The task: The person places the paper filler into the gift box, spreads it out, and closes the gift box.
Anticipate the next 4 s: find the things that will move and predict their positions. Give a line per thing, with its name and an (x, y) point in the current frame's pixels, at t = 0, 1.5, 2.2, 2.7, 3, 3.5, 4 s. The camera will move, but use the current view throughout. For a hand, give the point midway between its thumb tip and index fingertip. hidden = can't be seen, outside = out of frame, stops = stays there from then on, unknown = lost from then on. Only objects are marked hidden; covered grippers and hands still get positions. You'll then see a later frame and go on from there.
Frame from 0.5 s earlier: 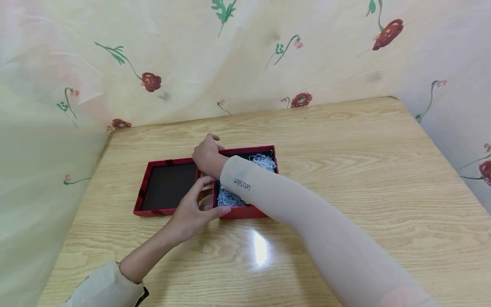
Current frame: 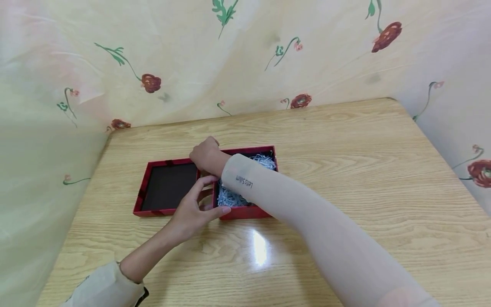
right hand: (208, 164) (211, 153) (212, 168) (217, 156) (228, 150) (232, 144) (231, 132)

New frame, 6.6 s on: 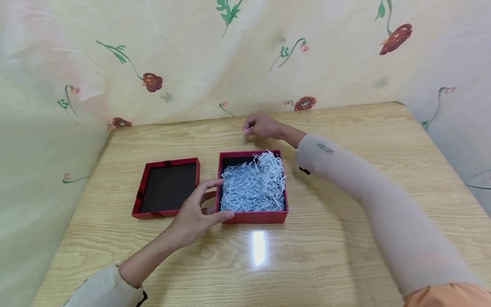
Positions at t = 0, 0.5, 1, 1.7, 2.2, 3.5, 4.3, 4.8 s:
small pale strand of shredded paper: (244, 136) (251, 127) (255, 132) (255, 172) hidden hidden hidden hidden
right hand: (252, 132) (261, 123) (267, 127) (267, 168) (261, 172) (240, 198) (250, 182) (244, 189)

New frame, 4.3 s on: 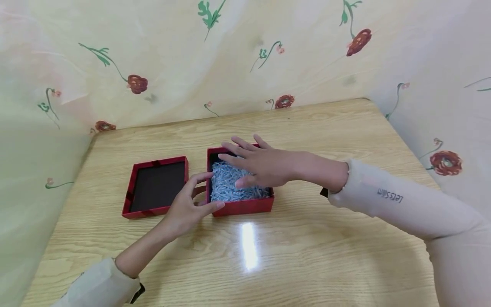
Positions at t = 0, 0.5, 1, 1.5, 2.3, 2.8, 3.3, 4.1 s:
left hand: (225, 187) (225, 187) (225, 188) (224, 188) (202, 179) (155, 170) unknown
right hand: (235, 172) (230, 181) (223, 177) (225, 164) (209, 164) (191, 159) (172, 157) (168, 168)

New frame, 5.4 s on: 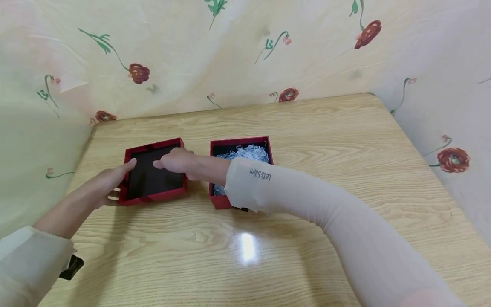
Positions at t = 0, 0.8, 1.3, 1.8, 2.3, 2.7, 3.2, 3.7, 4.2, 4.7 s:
red gift box lid with ribbon bow: (154, 171) (157, 146) (198, 132) (232, 130) (245, 132) (241, 128) (239, 128) (242, 133) (243, 120) (242, 130)
left hand: (137, 168) (139, 146) (177, 134) (210, 133) (221, 132) (213, 123) (201, 113) (210, 111) (216, 117) (213, 141)
right hand: (170, 159) (179, 127) (230, 111) (270, 111) (285, 115) (289, 106) (290, 103) (287, 103) (292, 115) (290, 140)

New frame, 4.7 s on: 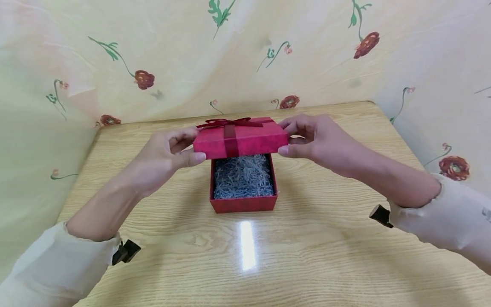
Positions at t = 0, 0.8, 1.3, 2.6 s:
red gift box lid with ribbon bow: (241, 136) (244, 142) (244, 148) (245, 169)
left hand: (213, 145) (216, 163) (219, 169) (223, 192)
right hand: (286, 146) (291, 163) (290, 171) (287, 192)

